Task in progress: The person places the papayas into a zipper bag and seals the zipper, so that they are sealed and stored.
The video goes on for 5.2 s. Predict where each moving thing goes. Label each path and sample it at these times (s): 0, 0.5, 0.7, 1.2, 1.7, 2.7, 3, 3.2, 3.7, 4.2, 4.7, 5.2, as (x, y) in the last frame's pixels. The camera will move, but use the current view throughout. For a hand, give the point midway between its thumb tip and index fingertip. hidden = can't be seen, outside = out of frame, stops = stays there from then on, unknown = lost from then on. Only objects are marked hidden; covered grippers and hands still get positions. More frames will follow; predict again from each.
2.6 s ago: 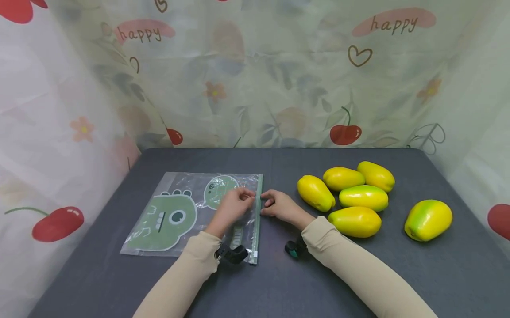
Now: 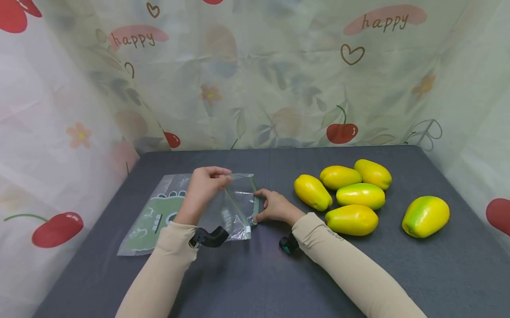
yellow papaya: (351, 220) (351, 220) (351, 220) (351, 220) (351, 220) (351, 220) (351, 220) (351, 220) (346, 223) (342, 227) (334, 215) (320, 207)
left hand: (233, 176) (231, 171) (236, 177) (244, 183) (245, 183) (245, 185) (245, 185) (244, 185) (245, 186) (245, 186) (246, 185) (246, 181)
right hand: (254, 205) (254, 205) (254, 205) (254, 205) (258, 202) (363, 177) (355, 198) (352, 207) (344, 218) (338, 221) (332, 211) (320, 204)

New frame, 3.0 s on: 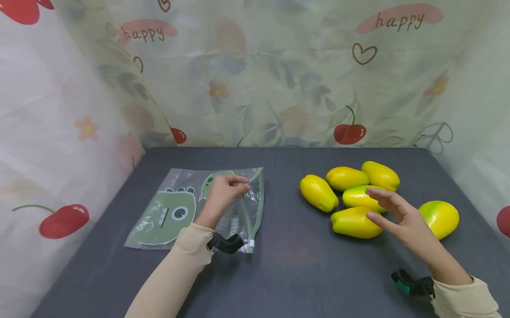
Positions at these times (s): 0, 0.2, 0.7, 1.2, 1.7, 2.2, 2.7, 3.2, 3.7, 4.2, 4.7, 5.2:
clear zipper bag with green cartoon print: (198, 208) (199, 208) (198, 208) (199, 208) (199, 207) (203, 206) (210, 206) (214, 206) (216, 206) stops
yellow papaya: (357, 223) (357, 223) (353, 225) (348, 229) (341, 216) (327, 208) (312, 205) (300, 206) (291, 210) (280, 208) (275, 210) (267, 213)
left hand: (251, 184) (250, 184) (251, 185) (251, 185) (252, 183) (253, 179) (257, 178) (260, 178) (263, 178) stops
right hand: (364, 200) (359, 209) (351, 220) (345, 223) (340, 213) (328, 205) (314, 202) (301, 204) (291, 206) (282, 205) (280, 206) (278, 210)

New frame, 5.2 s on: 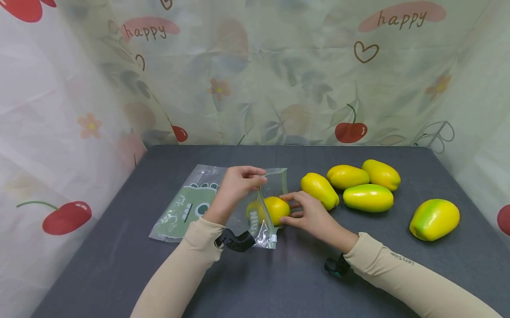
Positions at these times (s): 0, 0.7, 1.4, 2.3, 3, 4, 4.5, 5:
yellow papaya: (268, 211) (261, 209) (259, 206) stops
yellow papaya: (320, 191) (320, 191) (320, 191) (320, 191) (318, 191) (313, 188) (317, 180) (320, 178)
right hand: (278, 208) (276, 210) (279, 206) (314, 175) (315, 181) (311, 184) (316, 175) (319, 173)

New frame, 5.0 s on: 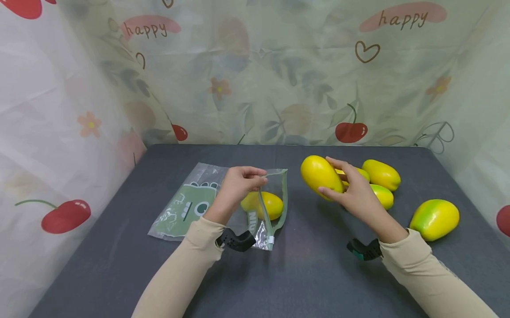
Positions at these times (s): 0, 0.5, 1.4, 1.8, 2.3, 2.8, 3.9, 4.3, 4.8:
yellow papaya: (322, 178) (309, 196) (286, 214) (277, 215) (270, 214) (265, 213) (254, 214) stops
right hand: (319, 173) (307, 192) (282, 211) (275, 211) (277, 212) (280, 207) (274, 216) (275, 217) (283, 208)

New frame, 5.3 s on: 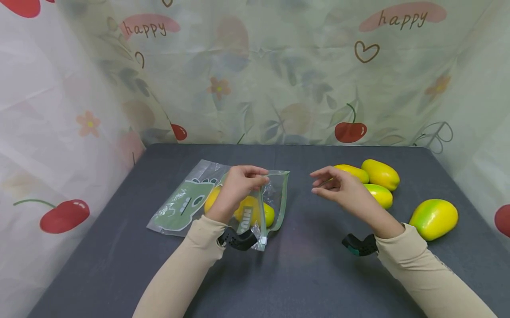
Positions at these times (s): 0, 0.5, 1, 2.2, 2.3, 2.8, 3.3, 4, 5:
yellow-green papaya: (372, 196) (372, 196) (372, 196) (359, 201) (358, 202) (355, 198) (346, 188) (327, 184) (287, 218)
right hand: (310, 184) (345, 165) (361, 168) (352, 193) (352, 194) (349, 190) (342, 181) (323, 180) (284, 214)

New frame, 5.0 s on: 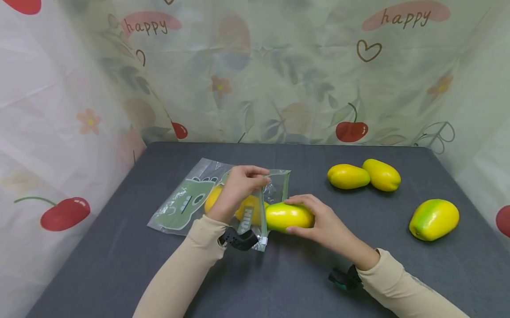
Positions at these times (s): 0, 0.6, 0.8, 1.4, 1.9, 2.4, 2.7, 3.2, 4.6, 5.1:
yellow-green papaya: (288, 217) (277, 216) (274, 216) (261, 217) (253, 219) stops
right hand: (285, 214) (276, 211) (278, 210) (277, 212) (273, 220) (273, 221) (279, 224) (299, 207) (433, 167) (458, 179)

